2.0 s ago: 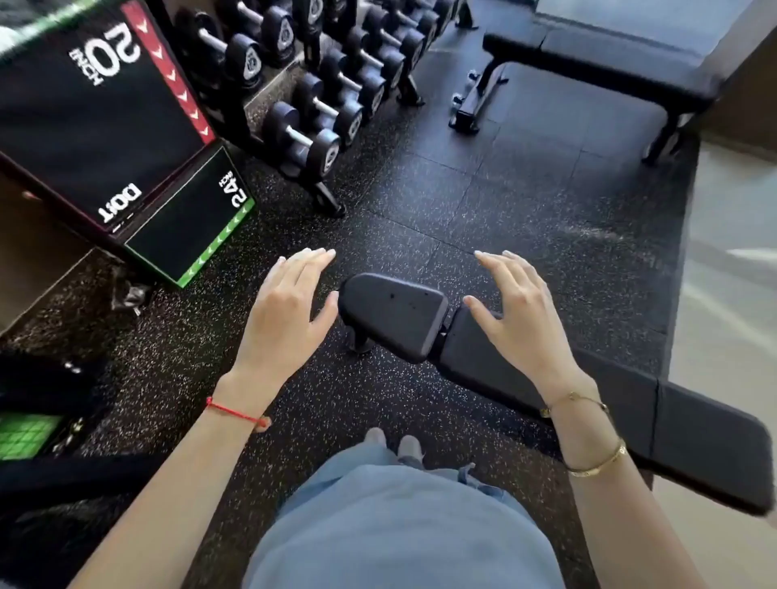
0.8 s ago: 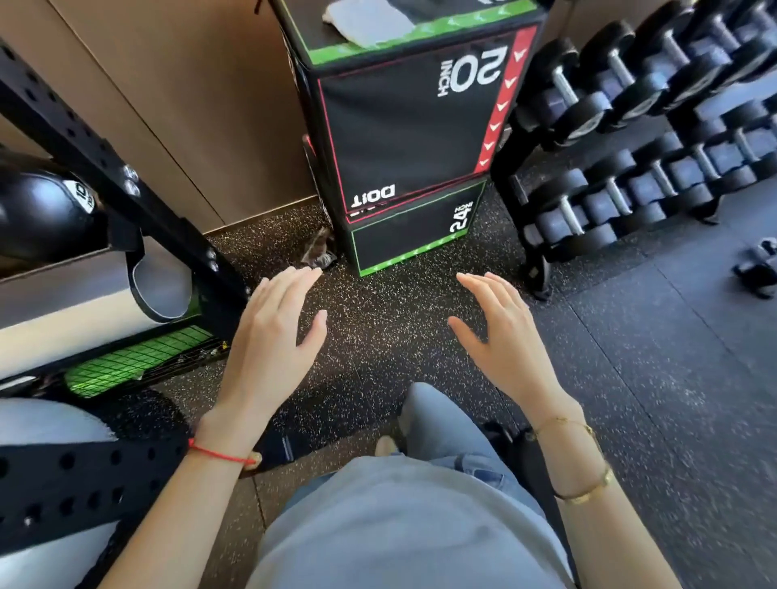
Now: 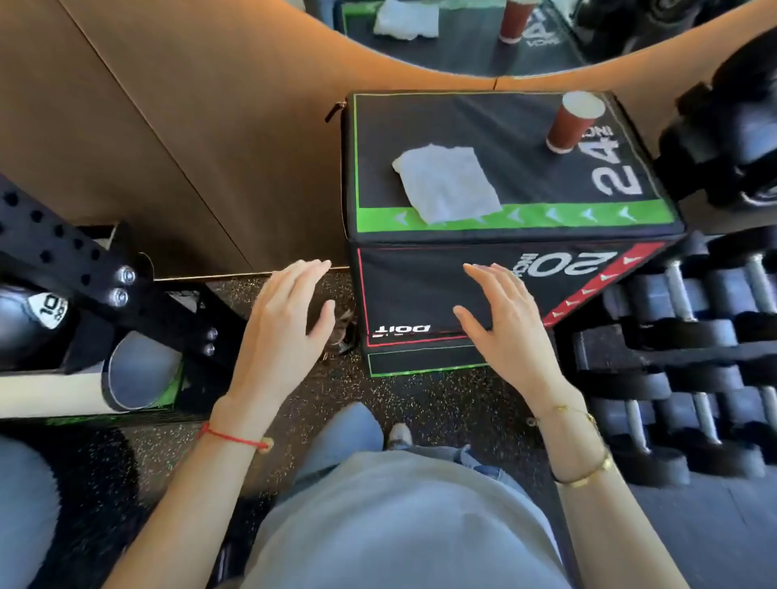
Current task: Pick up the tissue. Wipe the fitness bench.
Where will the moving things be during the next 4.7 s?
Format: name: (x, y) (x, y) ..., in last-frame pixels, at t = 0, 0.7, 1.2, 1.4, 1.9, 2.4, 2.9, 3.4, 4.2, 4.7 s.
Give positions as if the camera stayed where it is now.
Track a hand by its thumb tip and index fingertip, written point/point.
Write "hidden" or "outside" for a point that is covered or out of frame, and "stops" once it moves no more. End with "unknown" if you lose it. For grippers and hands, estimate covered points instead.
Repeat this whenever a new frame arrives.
white tissue: (446, 183) (446, 183) (446, 187) (441, 191) (461, 195) (455, 275) (429, 435) outside outside outside
left hand: (325, 302)/(323, 264) (355, 202)/(356, 179) (374, 208)/(372, 188) (374, 208)/(373, 188) (386, 201)/(386, 182) (378, 236)/(394, 220) (367, 325)/(388, 318) (392, 552)/(417, 542) outside outside
right hand: (461, 308)/(470, 268) (433, 196)/(445, 168) (422, 196)/(433, 170) (428, 193)/(432, 181) (463, 190)/(465, 180) (454, 276)/(468, 264) (428, 437)/(448, 438) outside outside outside

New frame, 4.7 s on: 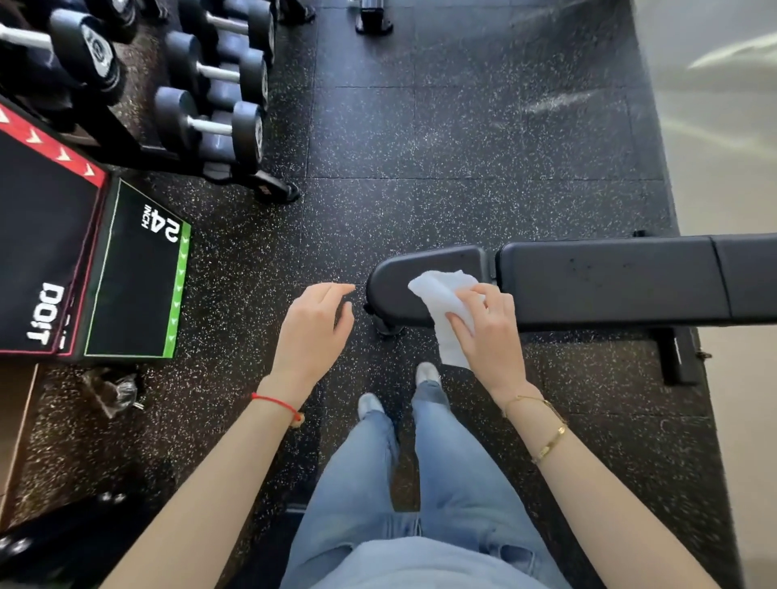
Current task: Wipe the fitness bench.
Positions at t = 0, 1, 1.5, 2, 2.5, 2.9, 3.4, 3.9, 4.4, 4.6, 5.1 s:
white tissue: (448, 312) (435, 296) (434, 304) (435, 294) (428, 294) (435, 319) (445, 319) (454, 318) (455, 292) stops
left hand: (345, 305)/(349, 288) (387, 291)/(385, 277) (382, 283)/(379, 268) (382, 283)/(379, 268) (382, 284)/(378, 268) (384, 287)/(387, 276) (381, 288)/(390, 279) (388, 288)/(391, 280) (395, 289)/(394, 279) (407, 292)/(403, 276) (413, 293)/(409, 276)
right hand: (454, 312)/(462, 300) (424, 303)/(425, 280) (426, 309)/(426, 286) (425, 299)/(427, 274) (421, 301)/(421, 276) (427, 326)/(428, 302) (431, 325)/(441, 305) (438, 321)/(453, 296) (439, 291)/(450, 269) (434, 298)/(439, 275) (444, 300)/(446, 282)

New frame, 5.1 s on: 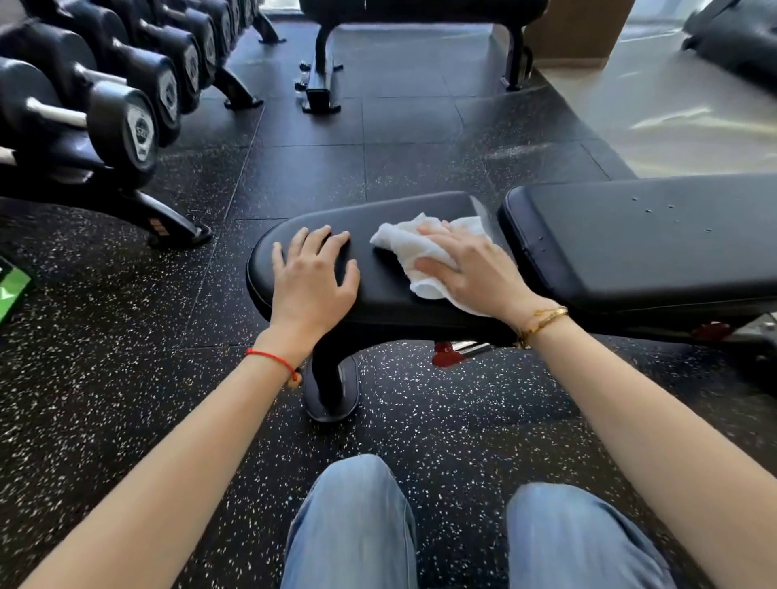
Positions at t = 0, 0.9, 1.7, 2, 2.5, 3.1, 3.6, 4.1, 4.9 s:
white tissue: (431, 256) (594, 249) (533, 240) (542, 245) (590, 221) (619, 209) (637, 225) (617, 294) (694, 258)
left hand: (350, 263)/(341, 234) (475, 250)/(462, 222) (468, 252)/(460, 222) (468, 252)/(462, 219) (471, 252)/(464, 218) (524, 247)/(514, 218) (527, 255)/(523, 225) (530, 253)/(523, 225) (587, 235)/(570, 210)
right hand: (417, 261)/(417, 234) (588, 249)/(571, 215) (508, 241)/(491, 207) (526, 249)/(506, 217) (572, 220)/(562, 192) (598, 202)/(597, 182) (620, 224)/(613, 194) (598, 320)/(589, 270) (682, 251)/(671, 217)

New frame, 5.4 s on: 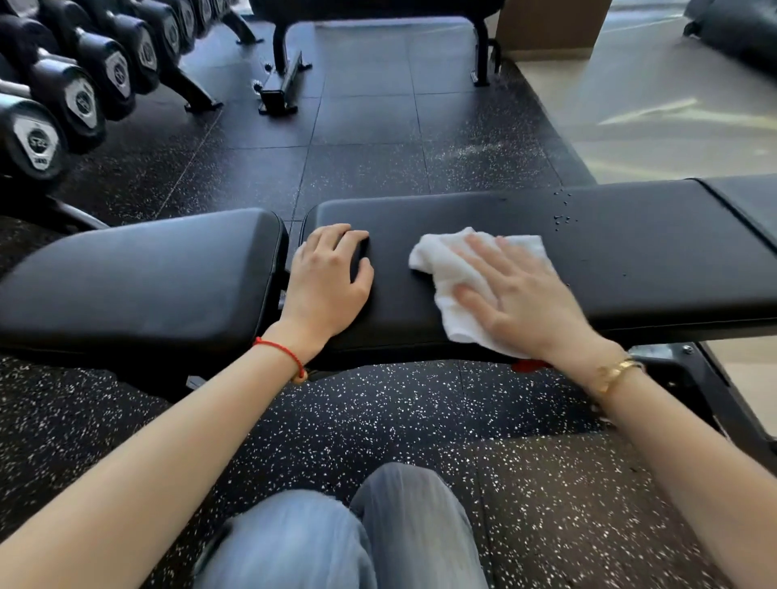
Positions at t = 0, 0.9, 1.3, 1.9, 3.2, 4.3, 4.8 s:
white tissue: (480, 285) (517, 244) (594, 269) (573, 238) (543, 213) (688, 242) (677, 299)
left hand: (362, 260)/(360, 234) (368, 264)/(360, 237) (401, 254)/(389, 232) (409, 260)/(394, 234) (409, 260)/(393, 231) (511, 258)/(492, 227) (510, 259)/(493, 230)
right hand: (460, 287)/(454, 244) (486, 238)/(501, 203) (566, 261)/(569, 228) (555, 241)/(547, 204) (514, 215)/(511, 187) (668, 237)/(665, 206) (660, 316)/(634, 261)

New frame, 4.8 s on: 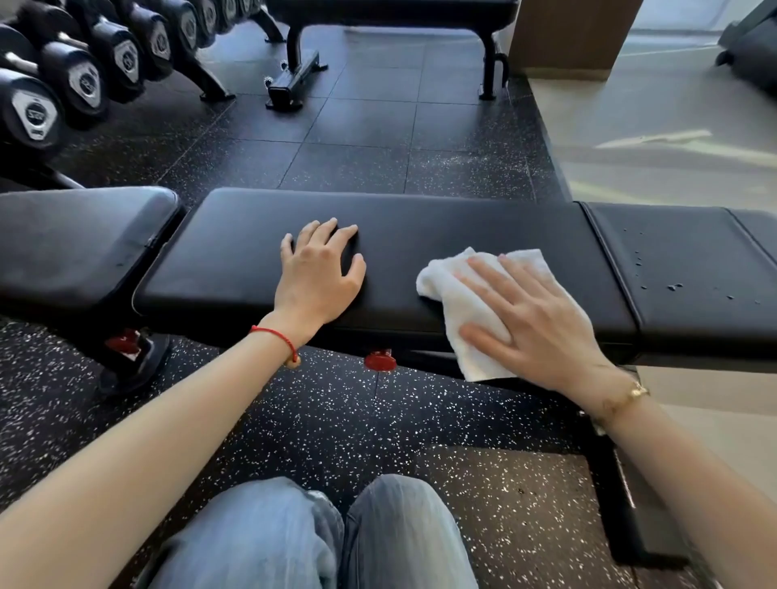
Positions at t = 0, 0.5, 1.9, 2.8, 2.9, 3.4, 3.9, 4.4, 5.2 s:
white tissue: (492, 310) (376, 309) (292, 307) (400, 320) (364, 315) (461, 323) (533, 323) (509, 313) (614, 281)
left hand: (356, 256)/(351, 227) (295, 259)/(298, 240) (201, 261)/(215, 237) (200, 261)/(216, 238) (199, 263)/(215, 238) (293, 271)/(290, 246) (321, 267)/(314, 244) (352, 262)/(345, 229) (516, 260)/(499, 222)
right hand: (466, 323)/(466, 270) (335, 334)/(346, 277) (247, 321)/(278, 268) (355, 335)/(386, 281) (317, 332)/(347, 277) (407, 336)/(444, 282) (478, 343)/(516, 286) (472, 302)/(489, 260) (588, 253)/(608, 229)

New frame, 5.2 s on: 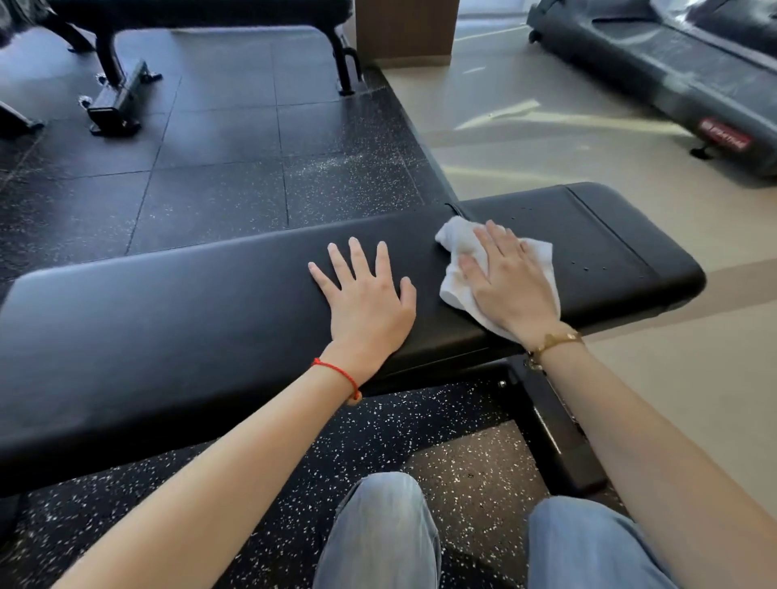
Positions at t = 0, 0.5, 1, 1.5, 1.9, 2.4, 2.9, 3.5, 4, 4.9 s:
white tissue: (495, 274) (527, 289) (552, 286) (522, 274) (532, 228) (623, 253) (618, 255) (576, 256) (569, 277) (580, 310)
left hand: (404, 279)/(379, 240) (401, 280)/(379, 243) (410, 284)/(383, 256) (416, 289)/(389, 260) (416, 288)/(389, 258) (449, 272)/(429, 245) stops
right hand: (467, 255)/(479, 226) (508, 283)/(495, 254) (532, 286)/(512, 251) (498, 276)/(481, 245) (510, 219)/(506, 204) (604, 241)/(594, 215) (597, 244)/(585, 214) (564, 251)/(550, 222) (552, 279)/(530, 243) (553, 343)/(546, 284)

